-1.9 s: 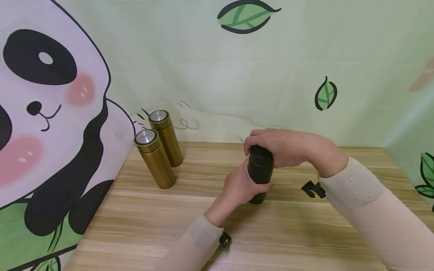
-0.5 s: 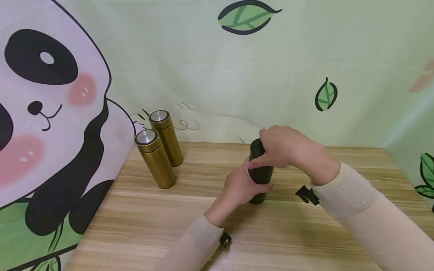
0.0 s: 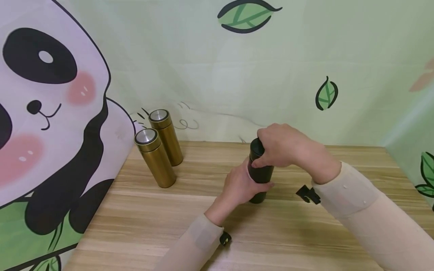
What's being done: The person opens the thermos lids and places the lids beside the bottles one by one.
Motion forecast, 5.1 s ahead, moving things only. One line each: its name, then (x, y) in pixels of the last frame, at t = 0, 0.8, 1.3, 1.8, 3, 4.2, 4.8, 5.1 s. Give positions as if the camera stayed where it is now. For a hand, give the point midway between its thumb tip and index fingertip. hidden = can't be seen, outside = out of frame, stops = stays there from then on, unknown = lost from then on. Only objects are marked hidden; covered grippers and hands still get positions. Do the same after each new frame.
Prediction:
black thermos lid: (258, 148) (259, 149) (259, 149) (262, 144) (268, 141) (286, 143) (291, 151) (290, 155)
right hand: (254, 156) (254, 155) (252, 150) (251, 146) (253, 143) (271, 146) (277, 152) (278, 155)

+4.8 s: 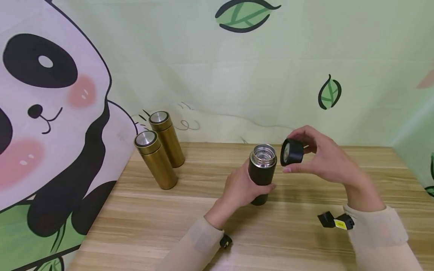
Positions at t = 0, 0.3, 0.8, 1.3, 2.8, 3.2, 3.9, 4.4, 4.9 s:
black thermos bottle: (261, 178) (261, 178) (261, 177) (261, 177) (260, 177) (261, 176) (261, 176) (260, 175) (259, 166)
black thermos lid: (292, 152) (291, 157) (291, 161) (290, 164) (290, 166) stops
left hand: (260, 170) (260, 171) (260, 171) (260, 171) (258, 176) (256, 178) (256, 180) (256, 180) (255, 173)
right hand: (278, 153) (279, 156) (279, 161) (278, 163) (277, 166) stops

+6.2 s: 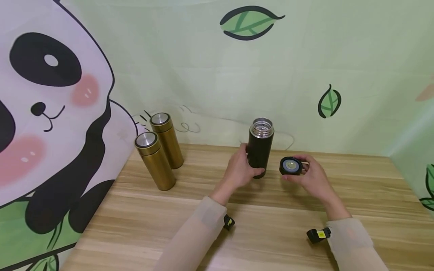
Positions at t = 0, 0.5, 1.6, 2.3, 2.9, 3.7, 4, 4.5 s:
black thermos bottle: (259, 149) (257, 141) (259, 139) stops
black thermos lid: (291, 166) (284, 162) (276, 156) stops
left hand: (252, 156) (250, 147) (253, 144) (253, 142) (252, 141) (244, 151) (241, 157) (232, 168)
right hand: (280, 164) (275, 159) (268, 155) (269, 154) (269, 154) (274, 158) (275, 161) (274, 171)

